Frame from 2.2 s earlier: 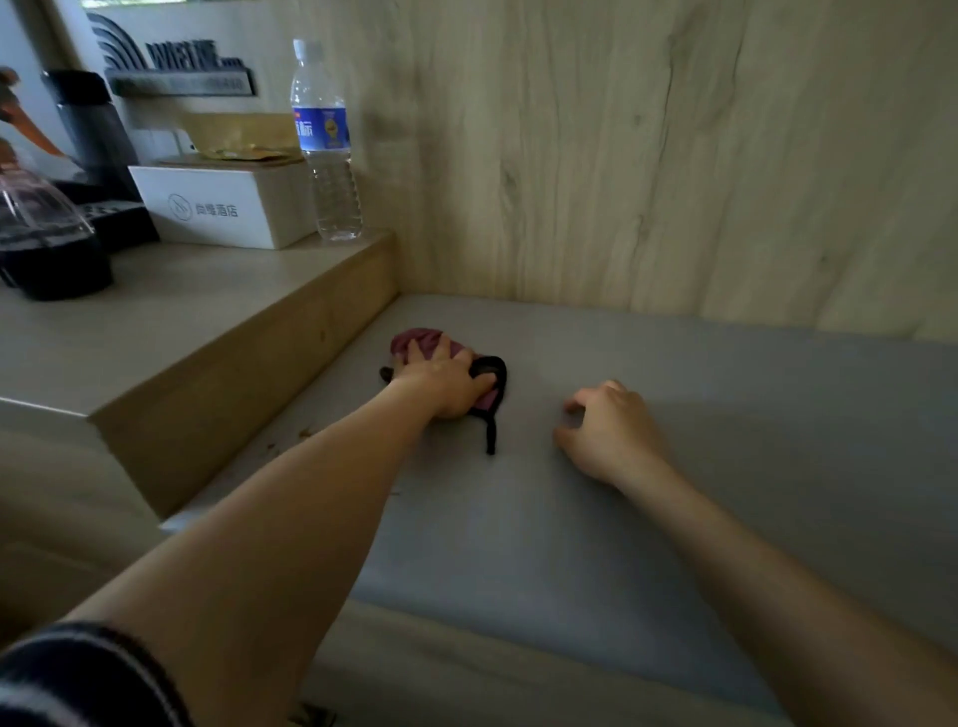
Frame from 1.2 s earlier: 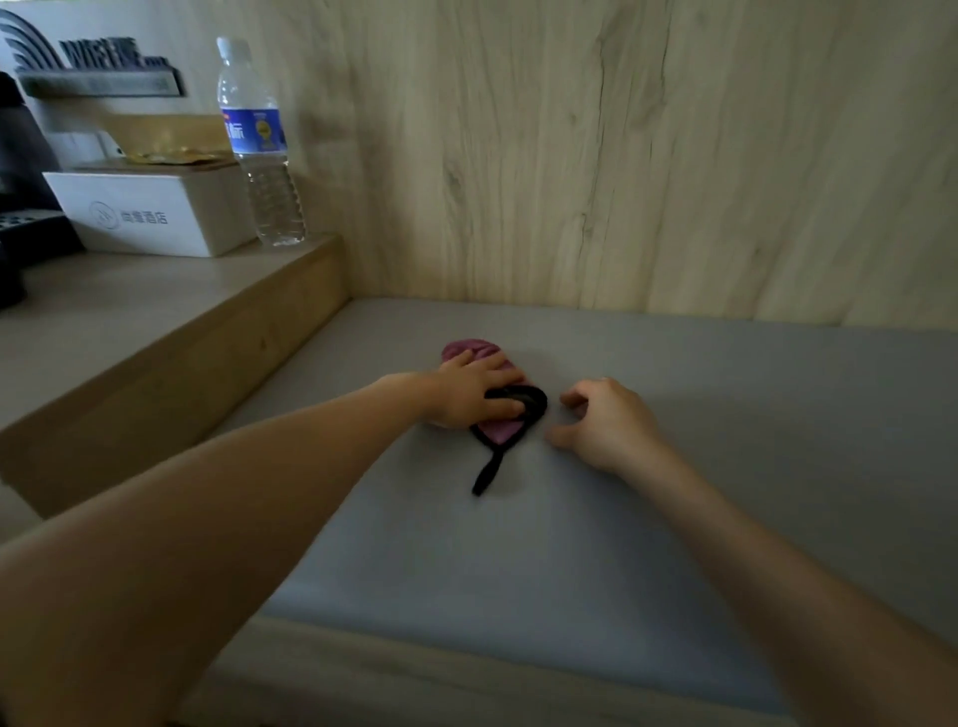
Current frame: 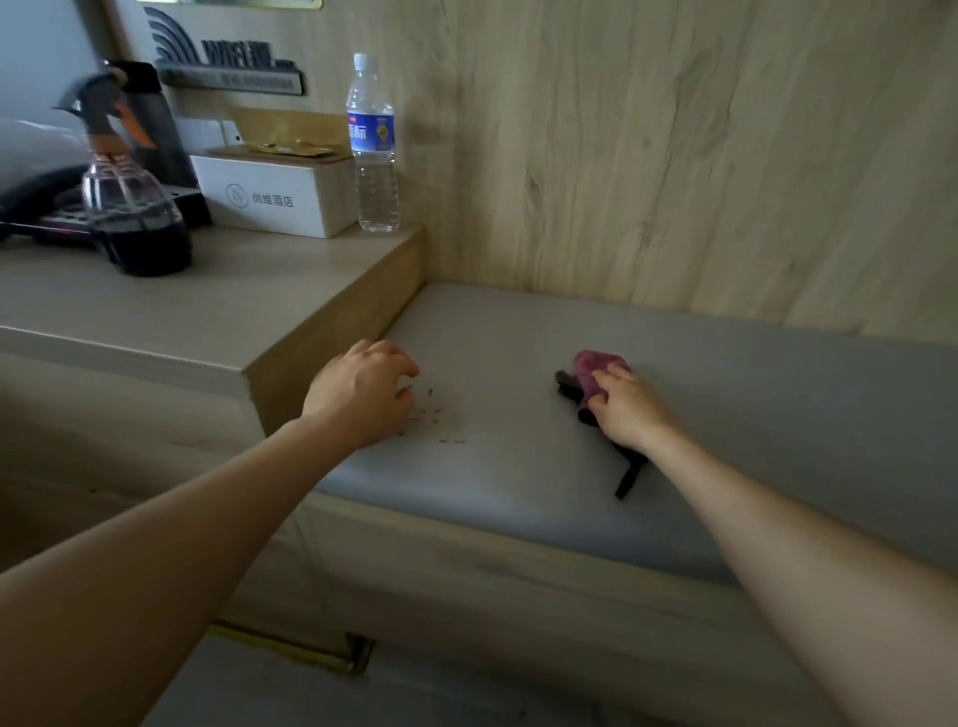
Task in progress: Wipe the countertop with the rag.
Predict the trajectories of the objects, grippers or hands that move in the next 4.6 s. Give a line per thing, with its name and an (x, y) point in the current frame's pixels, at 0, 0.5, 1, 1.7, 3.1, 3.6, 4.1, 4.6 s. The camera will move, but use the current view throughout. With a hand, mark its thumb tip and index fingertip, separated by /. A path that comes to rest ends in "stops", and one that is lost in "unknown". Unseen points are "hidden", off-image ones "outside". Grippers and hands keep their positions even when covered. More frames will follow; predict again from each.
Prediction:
purple rag with black trim: (600, 391) (583, 403) (566, 418) (512, 419) (438, 401) (403, 386) (406, 342) (396, 337)
left hand: (407, 377)/(417, 362) (384, 412)/(392, 411) (380, 417)/(389, 420) (384, 416)/(387, 420) (352, 420)/(350, 431) (348, 427)/(342, 444) (347, 428)/(337, 447) (346, 431)/(324, 454)
right hand: (591, 392)/(590, 376) (576, 416)/(575, 381) (572, 438)/(559, 397) (513, 446)/(486, 394) (424, 416)/(413, 386) (395, 403)/(377, 374) (397, 357)/(381, 337) (382, 347)/(364, 340)

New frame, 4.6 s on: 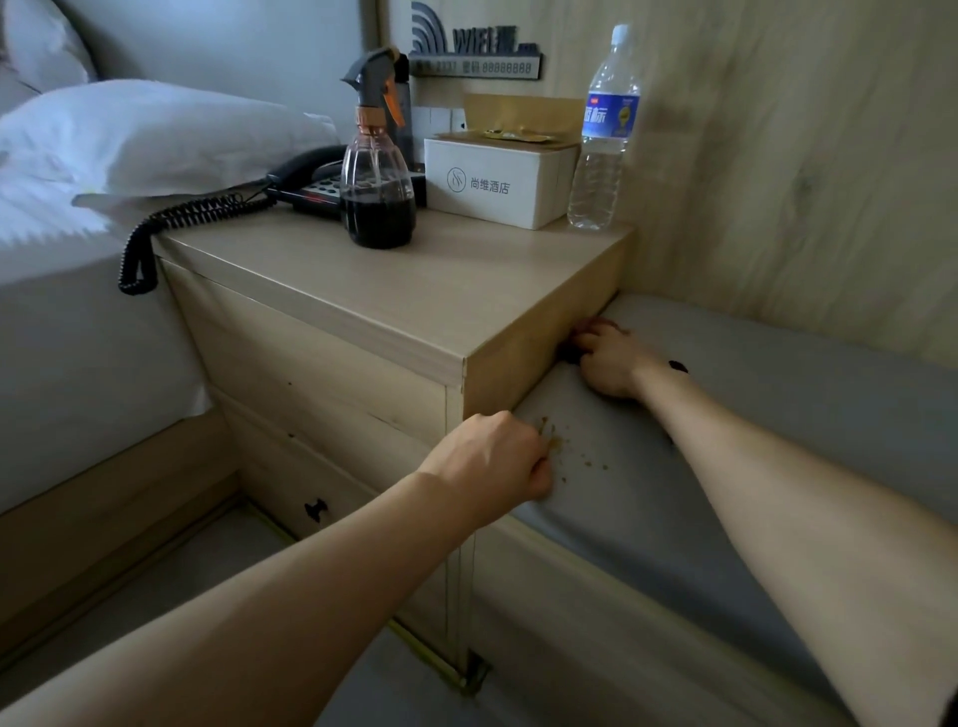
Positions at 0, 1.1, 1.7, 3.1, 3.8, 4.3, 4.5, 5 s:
purple rag with black trim: (591, 348) (555, 420) (513, 464) (692, 354) (664, 293) (639, 306) (633, 320) (598, 370)
left hand: (541, 447)/(514, 467) (465, 506)/(490, 466) (431, 501)/(454, 452) (624, 314)/(631, 319) (620, 347)/(594, 320) (623, 359)/(598, 328) (618, 362)/(597, 328) (576, 416)/(560, 376)
right hand: (577, 356)/(553, 345) (539, 440)/(507, 409) (528, 496)/(466, 462) (690, 361)/(668, 333) (656, 281)/(655, 274) (628, 309)/(623, 299) (618, 302)/(602, 305) (583, 348)/(563, 353)

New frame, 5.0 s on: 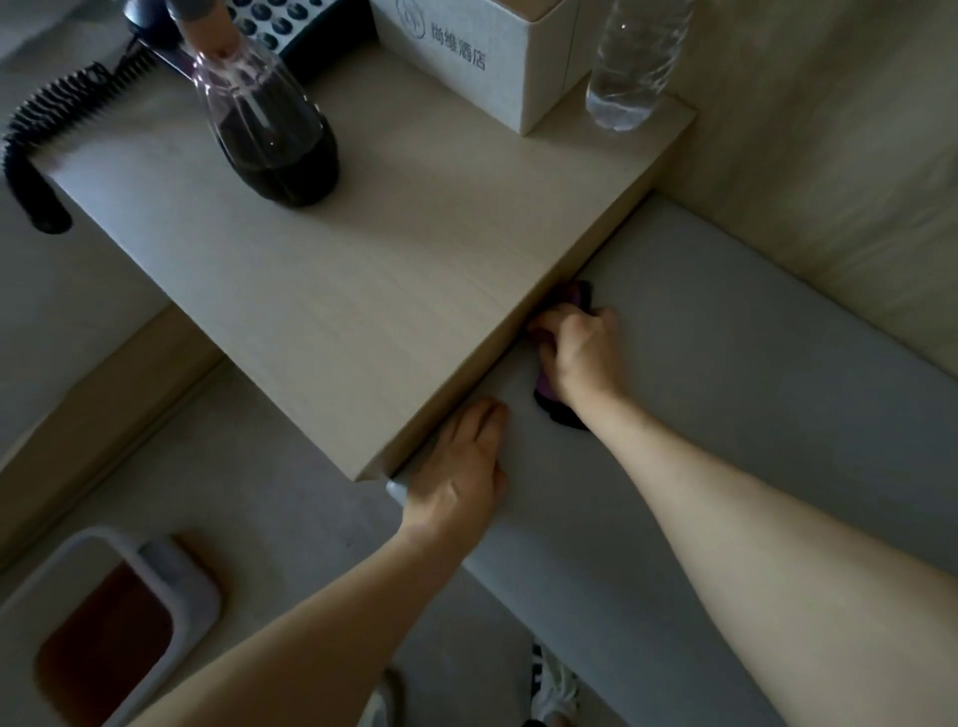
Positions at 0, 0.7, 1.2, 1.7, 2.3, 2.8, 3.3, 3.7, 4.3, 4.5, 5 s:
purple rag with black trim: (558, 360) (448, 478) (401, 550) (441, 704) outside outside outside outside outside (470, 658) (461, 501)
left hand: (498, 452)/(502, 388) (365, 564)/(387, 499) (332, 560)/(358, 514) (446, 663)/(447, 608) outside outside outside outside (466, 691)/(479, 720) (437, 585)/(475, 605) (336, 517)/(407, 476)
right hand: (547, 333)/(529, 325) (432, 459)/(419, 446) (389, 564)/(370, 560) outside/(495, 646) outside outside outside outside outside/(484, 679) (474, 678)/(504, 614) (430, 514)/(461, 474)

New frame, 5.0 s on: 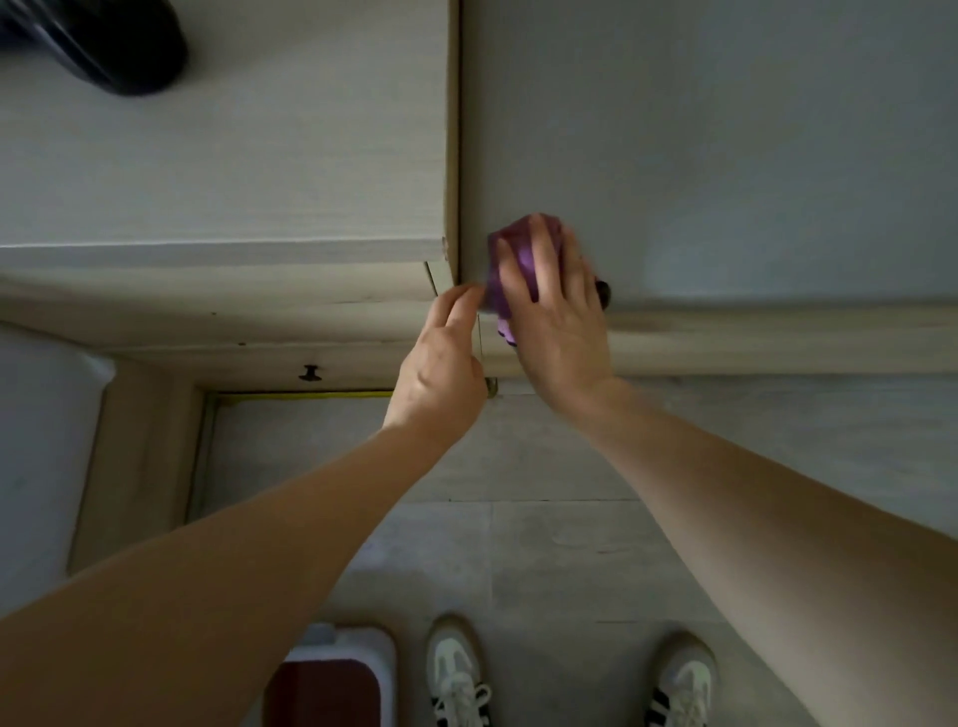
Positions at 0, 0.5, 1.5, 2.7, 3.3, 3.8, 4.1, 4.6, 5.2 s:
purple rag with black trim: (530, 274) (540, 269) (913, 261) outside outside outside outside outside outside
left hand: (444, 358)/(473, 273) (487, 348)/(506, 278) (803, 289)/(814, 239) outside outside outside outside outside outside
right hand: (512, 317)/(512, 248) (539, 291)/(529, 253) (880, 313)/(904, 250) outside outside outside outside outside outside

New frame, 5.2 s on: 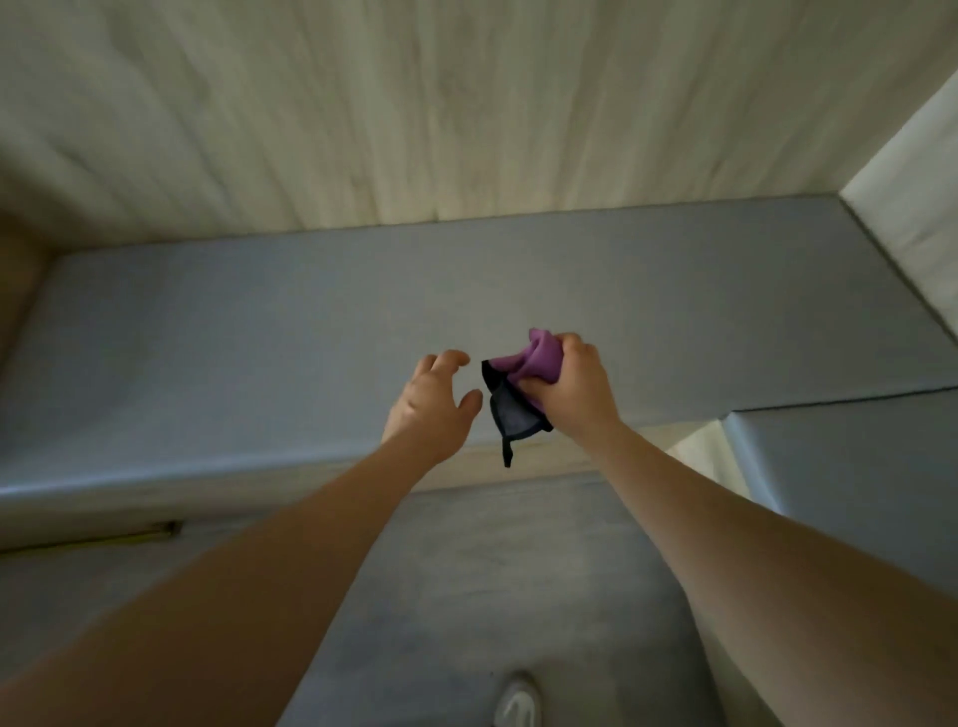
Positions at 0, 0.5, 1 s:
purple rag with black trim: (524, 382) (62, 622) outside
left hand: (474, 383)/(464, 352) outside outside
right hand: (511, 379)/(540, 346) (62, 612)/(87, 581) outside

